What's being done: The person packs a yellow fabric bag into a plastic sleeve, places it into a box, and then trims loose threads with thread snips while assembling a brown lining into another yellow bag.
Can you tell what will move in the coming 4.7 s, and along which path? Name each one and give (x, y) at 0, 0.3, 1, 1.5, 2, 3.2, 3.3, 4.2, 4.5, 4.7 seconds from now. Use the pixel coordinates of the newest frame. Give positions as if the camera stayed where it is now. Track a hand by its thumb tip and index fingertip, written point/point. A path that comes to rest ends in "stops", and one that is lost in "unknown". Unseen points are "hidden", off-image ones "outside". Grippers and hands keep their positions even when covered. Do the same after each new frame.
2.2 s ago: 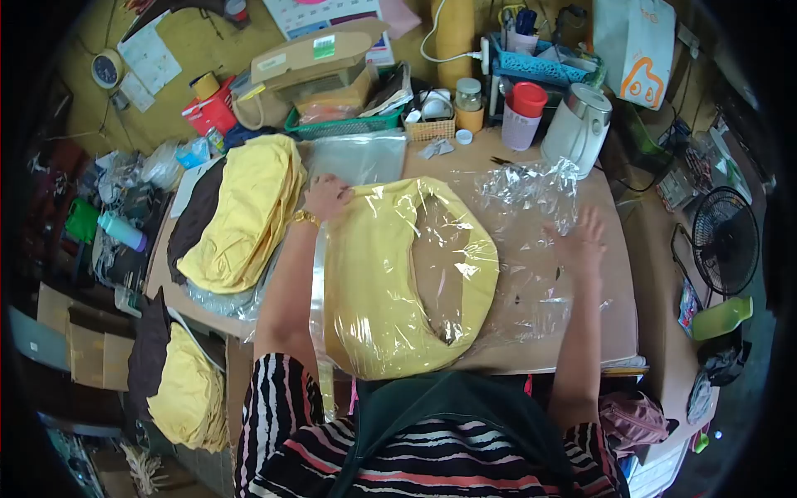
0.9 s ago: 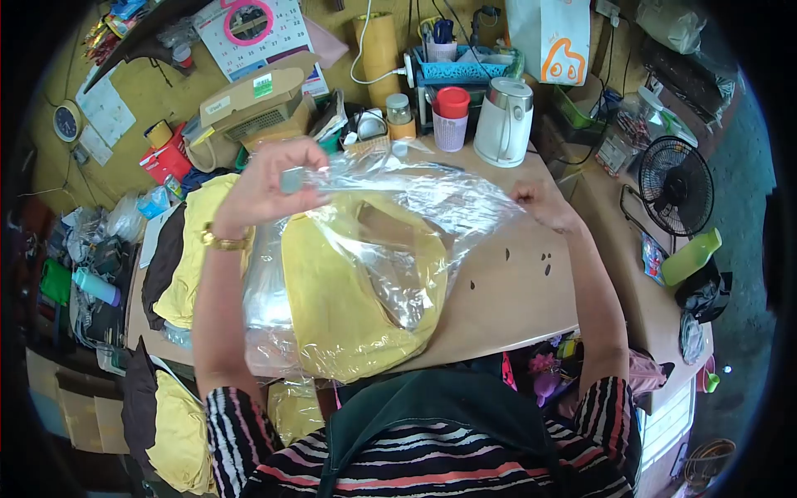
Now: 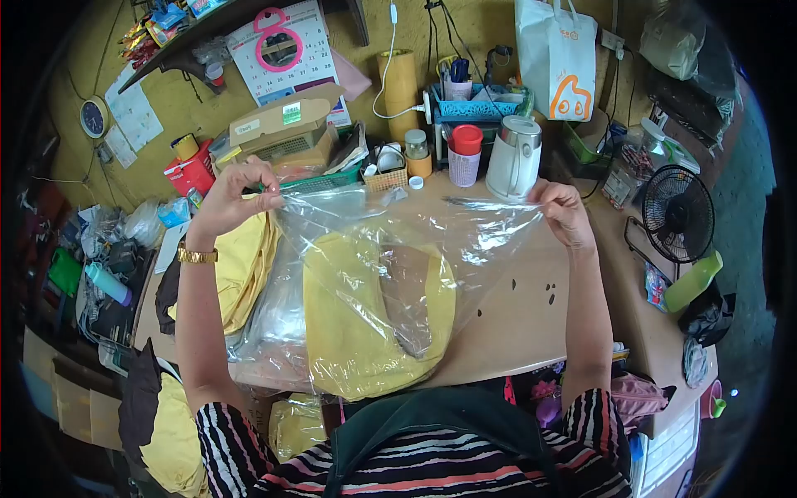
yellow fabric bag: (361, 311) (366, 309) (359, 309) (355, 310) (349, 288) (347, 301) stops
clear plastic sleeve: (398, 274) (402, 275) (392, 276) (388, 281) (397, 314) (396, 295) (398, 300) (383, 288) (375, 295) (378, 287)
left hand: (278, 205)/(269, 199) (280, 204)/(266, 200) (260, 206)/(254, 214) (225, 170)/(253, 188) (439, 246)/(430, 209) (417, 286)/(415, 283) (409, 293)/(404, 295) (426, 293)/(425, 280) (424, 290)/(421, 266) (425, 288)/(424, 276)
right hand: (544, 207)/(542, 211) (547, 205)/(547, 210) (554, 220)/(550, 222) (558, 197)/(549, 204) (439, 231)/(442, 231) (447, 230)/(449, 216) (449, 245)/(452, 230) (428, 270)/(424, 265) (415, 290)/(414, 279) (434, 273)/(437, 270)

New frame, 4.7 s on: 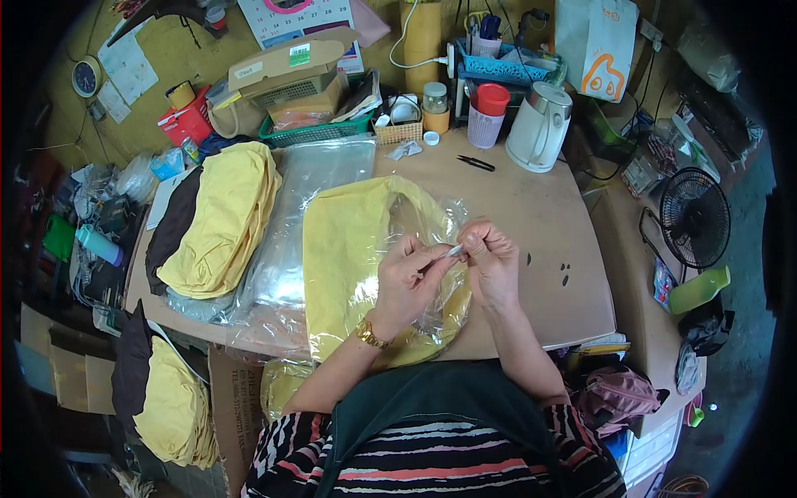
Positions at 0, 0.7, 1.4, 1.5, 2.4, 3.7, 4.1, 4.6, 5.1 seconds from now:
yellow fabric bag: (356, 265) (358, 267) (357, 267) (358, 265) (378, 292) (477, 255) stops
clear plastic sleeve: (392, 255) (395, 253) (391, 256) (393, 254) (414, 280) (419, 258) (410, 261) (419, 257) (427, 258)
left hand: (444, 260)/(445, 247) (448, 269)/(448, 257) (445, 272)/(448, 258) (451, 276)/(455, 266) (477, 191)/(472, 165) (300, 235)/(302, 239) (297, 249)/(296, 262) (334, 275)/(338, 280) (352, 276)/(349, 274)
right hand: (458, 245)/(462, 241) (455, 258)/(459, 249) (464, 266)/(457, 276) (467, 259)/(458, 268) (512, 217)/(500, 217) (462, 213)/(471, 190) (468, 209)/(478, 189) stops

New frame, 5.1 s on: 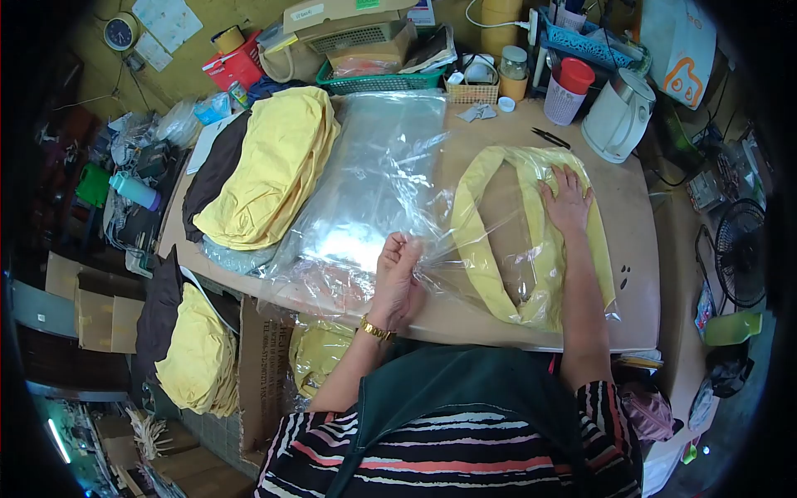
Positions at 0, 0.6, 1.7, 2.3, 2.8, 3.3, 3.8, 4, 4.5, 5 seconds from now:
yellow fabric bag: (550, 240) (547, 231) (548, 228) (550, 232) (556, 230) (352, 222) (327, 343) (321, 355) (317, 342) (317, 342)
clear plastic sleeve: (496, 234) (504, 236) (488, 229) (476, 227) (482, 237) (320, 282) (311, 373) (306, 380) (310, 349) (310, 349)
black thread snips: (552, 138) (552, 138) (552, 138) (552, 138) (552, 138) (552, 138) (552, 138) (552, 138) (552, 138) (534, 146)
left hand: (416, 244)/(412, 241) (408, 223)/(418, 227) (372, 167)/(361, 161) (335, 165)/(330, 158) (386, 238)/(357, 191) (280, 367)/(281, 358) (308, 422)/(306, 416) (316, 418)/(307, 418) (224, 283)/(212, 274) (266, 185)/(264, 190)
right hand: (543, 185)/(556, 167) (544, 185)/(556, 165) (545, 186)/(556, 166) (545, 188)/(557, 169) (583, 199)/(588, 180) (355, 241)/(345, 234) (295, 333)/(295, 327) (318, 359)/(315, 347) (428, 195)/(423, 184) (527, 145)/(536, 141)

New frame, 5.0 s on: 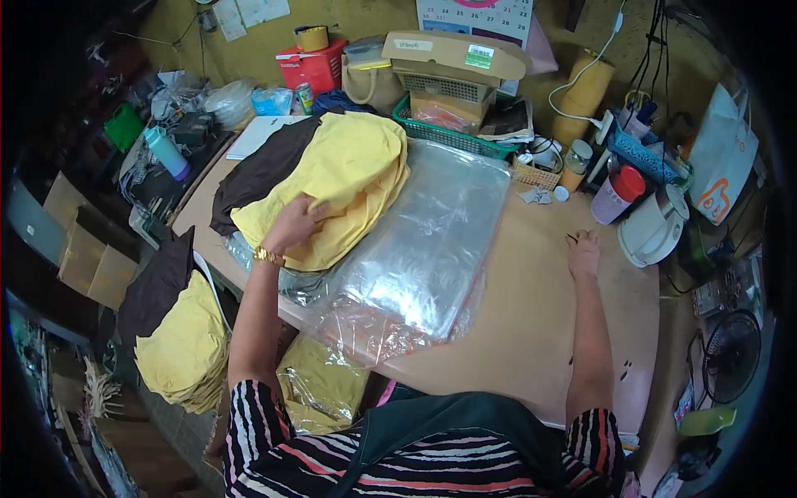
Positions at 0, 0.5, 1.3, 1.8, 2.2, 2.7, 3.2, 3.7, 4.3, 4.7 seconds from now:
yellow bag with brown lining: (311, 184) (420, 251) (473, 303) (473, 306) (473, 302) (481, 308) (483, 305) (526, 320) (557, 247) (508, 288)
black thread snips: (575, 239) (584, 289) (602, 324) (564, 320) (566, 319) (569, 313) (564, 329) (578, 288) (712, 239) (658, 335)
left hand: (329, 209)/(322, 212) (481, 408)/(475, 370) (559, 348)/(566, 309) (516, 373)/(516, 371) (521, 348)/(520, 349) (557, 403)/(560, 395) (473, 355)/(466, 353) (468, 328)/(461, 284) (435, 164)/(436, 159) (415, 349)/(420, 341)
right hand: (571, 237)/(579, 235) (567, 284)/(567, 278) (586, 321)/(576, 322) (562, 317)/(563, 319) (562, 318)/(564, 319) (567, 313)/(569, 316) (563, 331)/(566, 320) (578, 285)/(588, 275) (698, 233)/(694, 230) (652, 332)/(650, 334)

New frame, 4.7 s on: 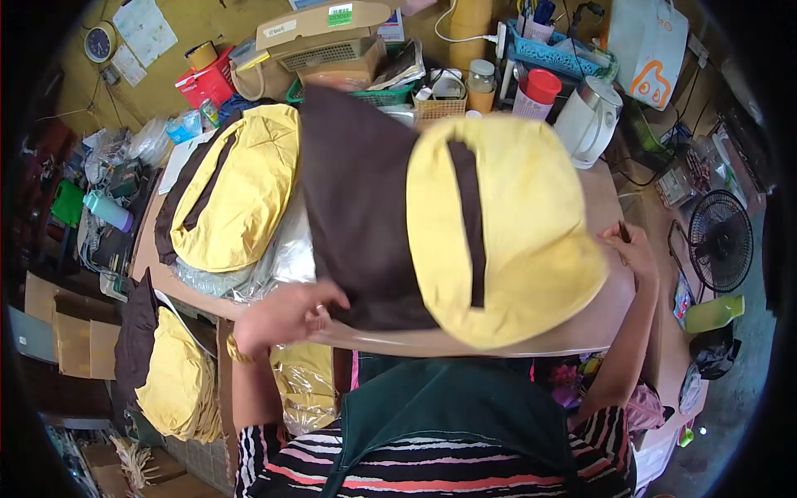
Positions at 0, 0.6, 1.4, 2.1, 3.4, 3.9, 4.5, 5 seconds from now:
yellow bag with brown lining: (430, 224) (461, 271) (475, 260) (480, 265) (465, 275) (471, 281) stops
black thread snips: (624, 233) (520, 232) (485, 225) (485, 217) (462, 211) (474, 222) (477, 221) (472, 225)
left hand: (330, 310)/(331, 301) (410, 299)/(396, 257) (489, 299)/(478, 251) (445, 219)/(439, 219) (348, 215)/(351, 200) (353, 204)/(371, 212) (350, 211)/(366, 216) (405, 222)/(411, 222)
right hand: (613, 231)/(613, 233) (498, 244)/(507, 237) (480, 222)/(483, 218) (473, 230)/(485, 212) (430, 211)/(442, 211) (444, 220)/(462, 218) (444, 214)/(459, 218) (439, 221)/(453, 218)

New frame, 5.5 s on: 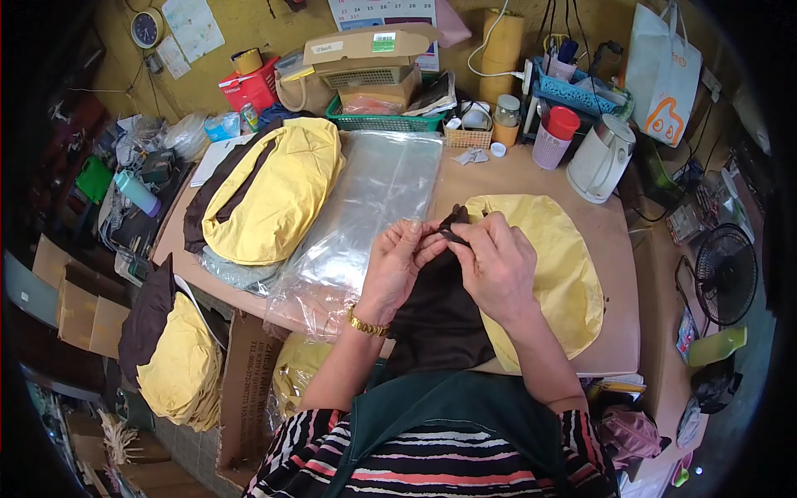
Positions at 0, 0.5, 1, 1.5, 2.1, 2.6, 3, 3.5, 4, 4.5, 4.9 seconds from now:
black thread snips: (456, 237) (489, 228) (461, 227) (485, 247) (503, 235) (484, 259) (482, 250) (513, 226) (518, 227) (525, 228) (528, 231)
left hand: (412, 221)/(428, 229) (409, 230)/(421, 242) (416, 238)/(425, 248) (434, 241)/(423, 217) (444, 253)/(444, 249) (450, 259)/(450, 257) (446, 250)/(444, 253) (430, 238)/(426, 231) (422, 223)/(420, 216) (418, 214)/(419, 227) (438, 218)/(436, 225)
right hand: (460, 245)/(463, 231) (467, 237)/(490, 204) (463, 245)/(465, 228) (453, 244)/(464, 244) (477, 230)/(484, 227) (465, 264)/(487, 249) (461, 253)/(473, 242) (484, 223)/(492, 233) (491, 222)/(499, 233) (498, 222)/(507, 235) (500, 227)/(509, 238)

